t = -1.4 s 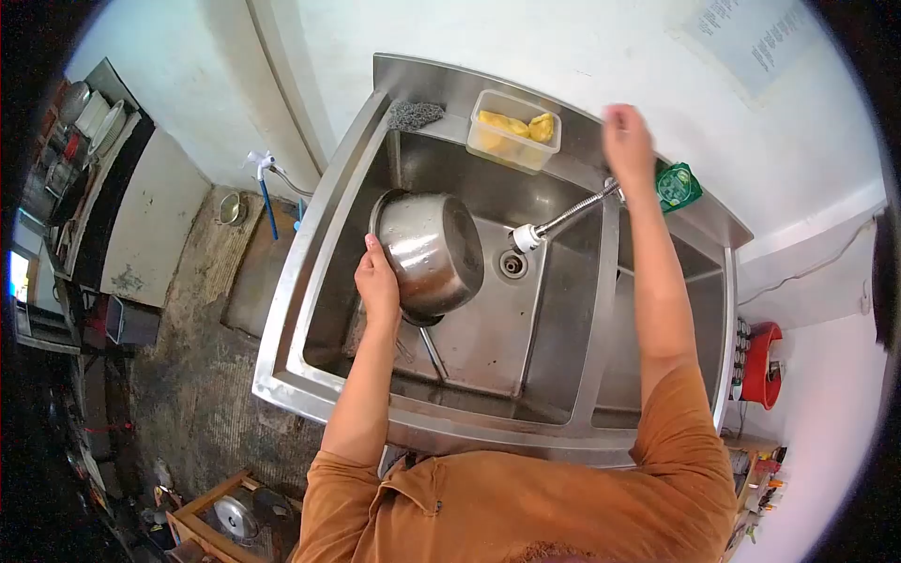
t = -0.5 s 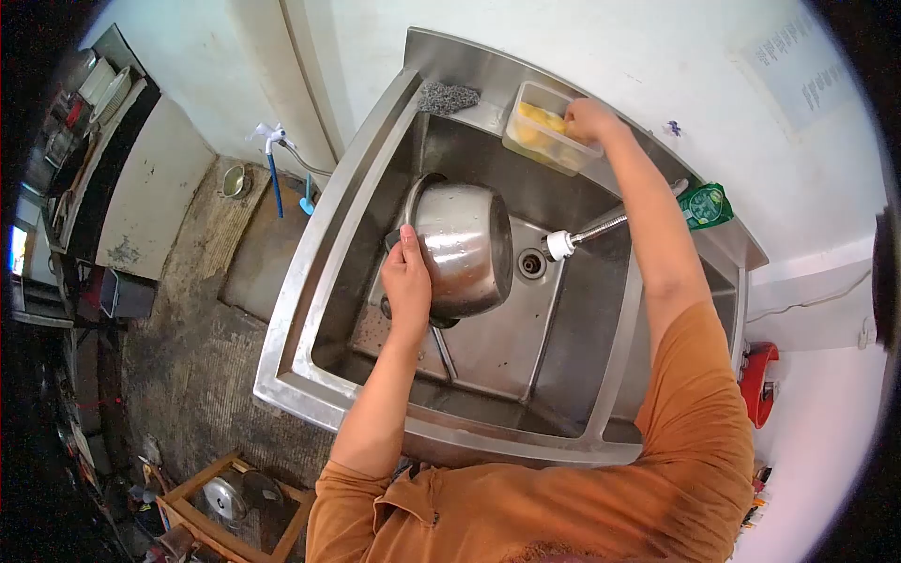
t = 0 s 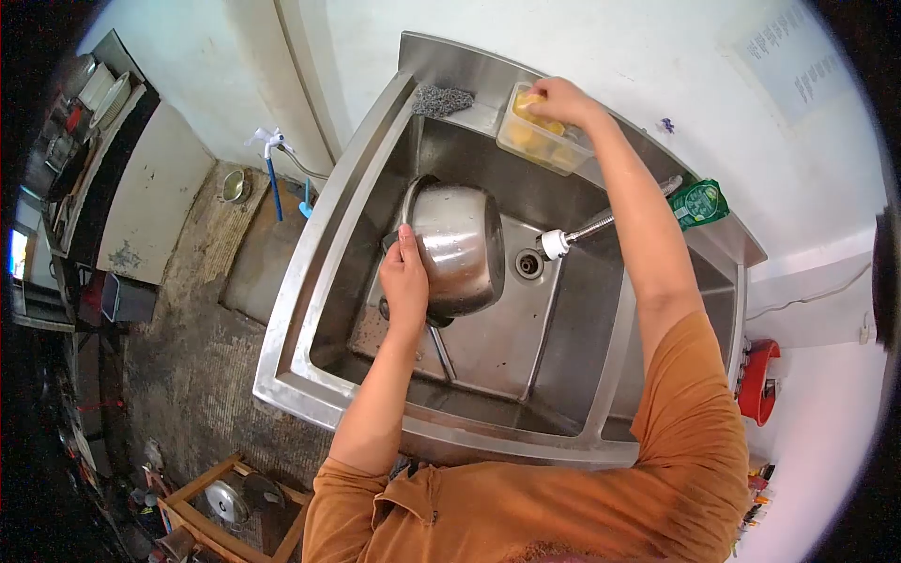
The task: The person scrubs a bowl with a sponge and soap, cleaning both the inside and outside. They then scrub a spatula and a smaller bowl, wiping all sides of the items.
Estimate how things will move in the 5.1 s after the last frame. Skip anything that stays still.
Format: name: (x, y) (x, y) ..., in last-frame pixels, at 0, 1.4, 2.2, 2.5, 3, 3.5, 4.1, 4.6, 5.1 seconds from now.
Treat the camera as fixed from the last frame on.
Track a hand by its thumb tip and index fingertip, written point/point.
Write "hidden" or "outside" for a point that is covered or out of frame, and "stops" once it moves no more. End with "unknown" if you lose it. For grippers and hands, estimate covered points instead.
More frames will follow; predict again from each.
large stainless steel bowl: (453, 249) (470, 290) (509, 340) (511, 337) (487, 324) (537, 359) (479, 313) (439, 268) (450, 274)
yellow sponge: (531, 101) (466, 260) (556, 212) (540, 236) (570, 278) (540, 329) (585, 268) (511, 330) (548, 271)
left hand: (404, 228)/(422, 254) (428, 255)/(437, 277) (444, 336)/(417, 357) (455, 336)/(424, 359) (399, 337)/(423, 316) (450, 383)/(458, 365) (332, 375)/(374, 319) (308, 299)/(358, 255) (314, 305)/(366, 253)
right hand: (538, 110)/(536, 99) (466, 260)/(471, 234) (552, 223)/(541, 233) (562, 264)/(562, 238) (553, 317)/(584, 279) (569, 356)/(587, 316) (582, 274)/(562, 264) (496, 382)/(509, 355) (524, 352)/(520, 320)

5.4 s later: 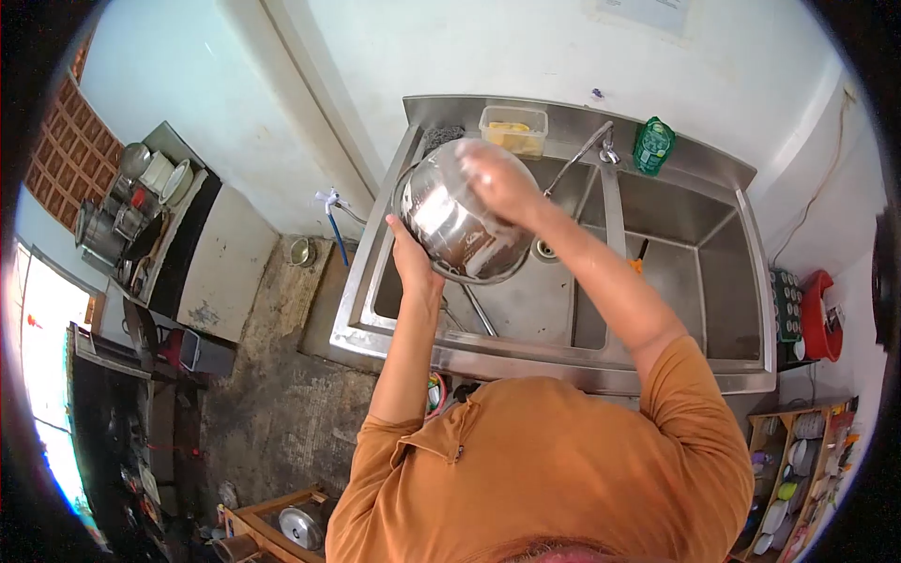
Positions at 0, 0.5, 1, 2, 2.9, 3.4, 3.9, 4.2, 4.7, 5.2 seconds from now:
large stainless steel bowl: (466, 211) (470, 209) (464, 212) (448, 180) (451, 191) (474, 206) (478, 210) (466, 211) (465, 221) (464, 241)
yellow sponge: (469, 159) (472, 178) (442, 187) (521, 209) (482, 180) (455, 168) (488, 142) (520, 158) (481, 186) (493, 150)
left hand: (390, 216)/(419, 205) (405, 206)/(434, 206) (420, 213)/(431, 235) (370, 197)/(395, 182) (384, 204)/(407, 192) (430, 208)/(447, 219) (421, 218)/(435, 229) (409, 215)/(423, 234) (424, 219)/(442, 230) (419, 232)/(431, 240)
right hand: (466, 176)/(459, 161) (472, 169)/(476, 154) (460, 205)/(447, 187) (516, 216)/(518, 205) (498, 196)/(483, 171) (464, 188)/(454, 156) (498, 146)/(485, 149) (520, 182)/(517, 154) (492, 212)/(480, 180) (501, 148)/(487, 154)

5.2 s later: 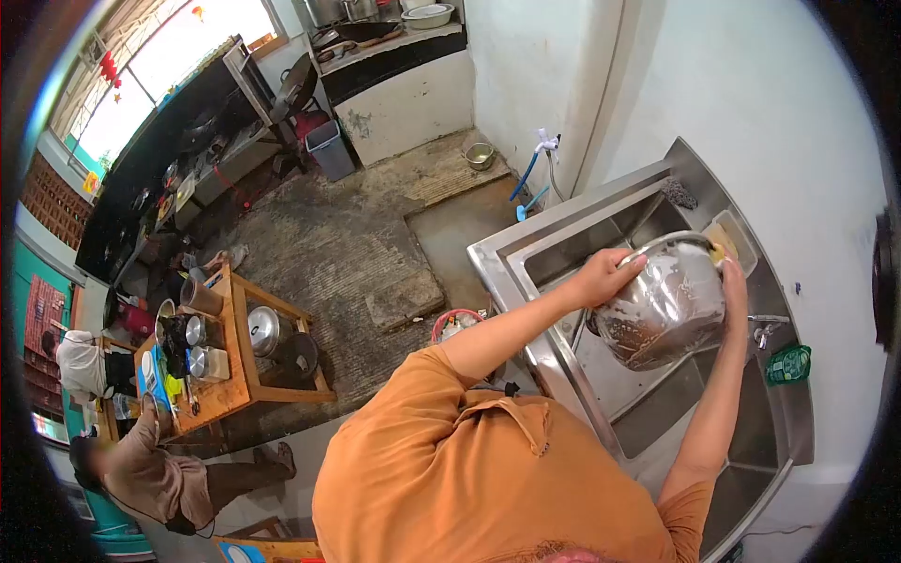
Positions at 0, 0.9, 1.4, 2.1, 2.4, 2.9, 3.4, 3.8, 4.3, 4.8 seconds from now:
large stainless steel bowl: (662, 300) (668, 246) (672, 265) (660, 278) (668, 269) (659, 268) (679, 272) (672, 277) (673, 278) (679, 280)
yellow sponge: (719, 255) (706, 306) (668, 294) (712, 301) (710, 313) (705, 333) (623, 293) (645, 303) (660, 298) (631, 295)
left hand: (644, 260)/(639, 272) (613, 210)/(633, 215) (632, 223)/(646, 237) (655, 318)/(640, 308) (638, 281)/(626, 255) (614, 286)/(614, 272) (622, 279)/(625, 248) (614, 280)/(621, 242) (616, 276)/(625, 235) (621, 273)/(635, 232)
right hand: (726, 260)/(713, 252) (688, 313)/(698, 303) (656, 312)/(673, 304) (704, 273)/(707, 285) (709, 296)/(710, 292) (715, 307)/(719, 320) (635, 310)/(638, 300) (650, 319)/(652, 314) (658, 314)/(660, 308) (650, 301)/(648, 293)

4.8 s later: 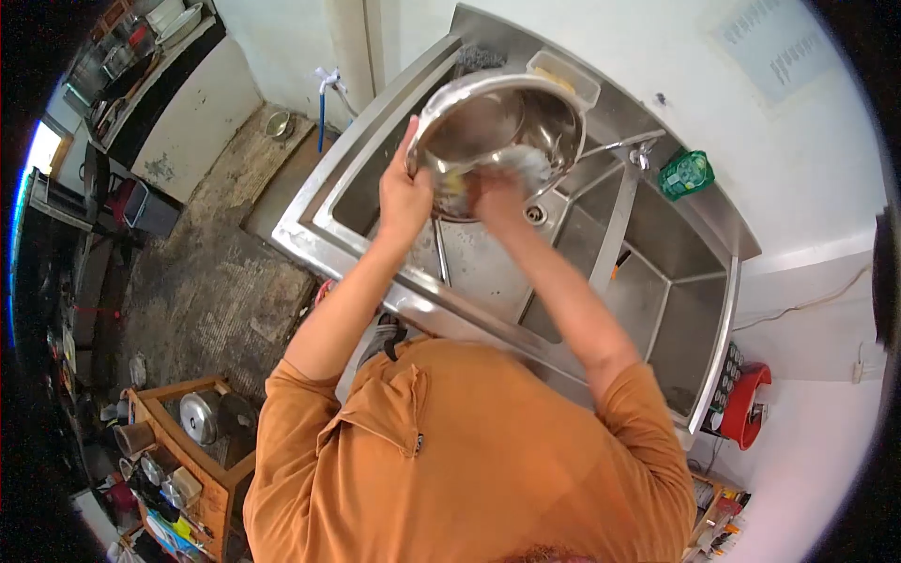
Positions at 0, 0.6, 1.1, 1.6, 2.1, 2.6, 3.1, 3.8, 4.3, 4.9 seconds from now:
large stainless steel bowl: (498, 144) (485, 137) (497, 97) (482, 125) (496, 136) (481, 131) (503, 99) (483, 119) (487, 130) (491, 131)
yellow sponge: (456, 184) (443, 192) (457, 158) (498, 160) (470, 165) (462, 187) (460, 148) (513, 148) (463, 191) (461, 187)
left hand: (422, 171)/(415, 120) (405, 140)/(406, 96) (429, 142)/(426, 128) (414, 152)/(416, 140) (424, 162)/(419, 133) (404, 157)/(397, 119) (435, 151)/(431, 127) (412, 150)/(414, 139) (411, 157)/(412, 144) (414, 150)/(416, 133)
right hand: (482, 179)/(476, 172) (455, 218)/(459, 201) (457, 182)/(455, 165) (493, 173)/(488, 165) (484, 171)/(482, 164) (459, 209)/(461, 186) (459, 187)/(458, 172) (500, 190)/(497, 172) (495, 219)/(477, 194) (480, 214)/(477, 196)

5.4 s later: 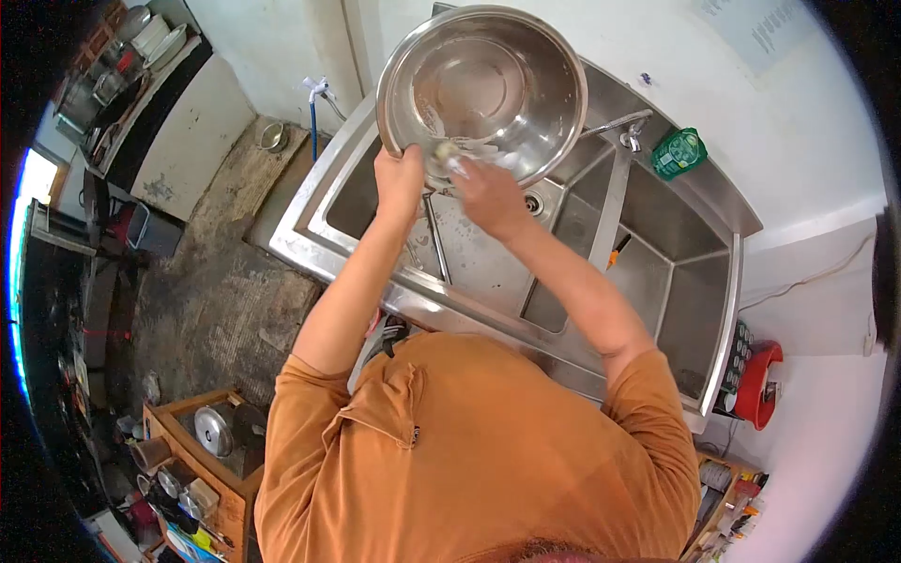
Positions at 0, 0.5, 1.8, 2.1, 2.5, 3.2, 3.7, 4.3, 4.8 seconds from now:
large stainless steel bowl: (481, 99) (479, 113) (487, 117) (487, 138) (503, 149) (504, 130) (465, 170) (440, 168) (435, 167)
yellow sponge: (448, 155) (515, 138) (494, 152) (501, 155) (460, 125) (460, 110) (447, 170) (533, 60) (529, 66)
left hand: (414, 147)/(416, 137) (405, 139)/(406, 121) (421, 164)/(423, 149) (429, 182)/(426, 163) (443, 191)/(442, 177) (442, 180)/(438, 159) (419, 217)/(417, 201) (404, 216)/(399, 200) (403, 215)/(401, 204)
right hand: (472, 180)/(463, 166) (509, 173)/(506, 161) (502, 186)/(485, 160) (506, 183)/(499, 174) (485, 145)/(473, 132) (481, 135)/(476, 118) (459, 176)/(447, 157) (532, 59)/(532, 53) (518, 72)/(522, 69)

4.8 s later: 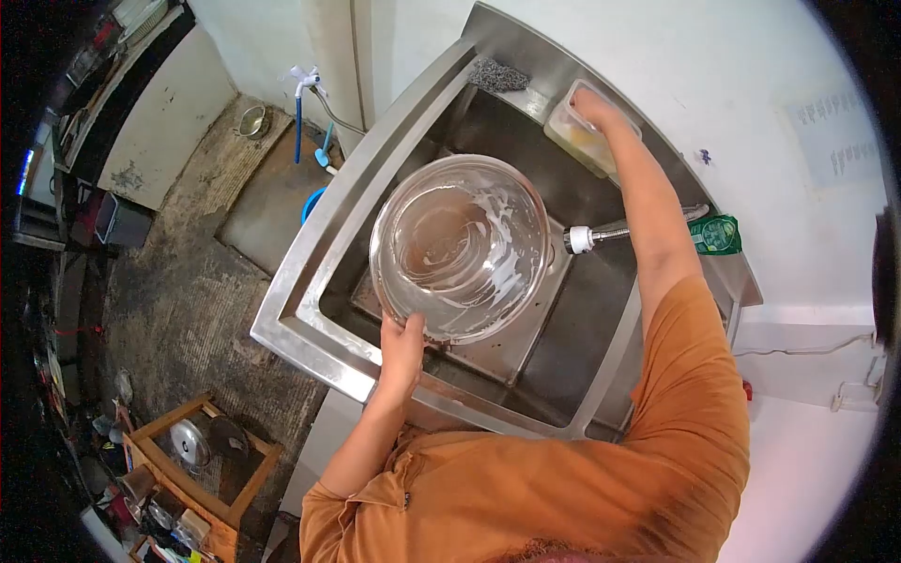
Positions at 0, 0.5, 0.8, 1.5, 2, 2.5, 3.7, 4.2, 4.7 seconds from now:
large stainless steel bowl: (460, 249) (462, 248) (485, 261) (467, 260) (478, 287) (502, 281) (517, 206) (549, 265) (540, 280)
yellow sponge: (581, 113) (594, 144) (498, 208) (457, 280) (439, 313) (487, 325) (518, 291) (479, 317) (463, 316)
left hand: (418, 313)/(413, 292) (415, 309)/(410, 288) (434, 318)/(430, 298) (405, 328)/(396, 295) (403, 337)/(392, 296) (411, 313)/(411, 274) (440, 270)/(442, 260) (456, 322)/(461, 308) (450, 331)/(457, 317)
right hand: (568, 118)/(572, 113) (587, 144)/(582, 138) (485, 225)/(488, 212) (464, 282)/(456, 266) (443, 339)/(446, 314) (481, 350)/(479, 327) (524, 323)/(516, 311) (498, 338)/(481, 313) (457, 319)/(452, 297)

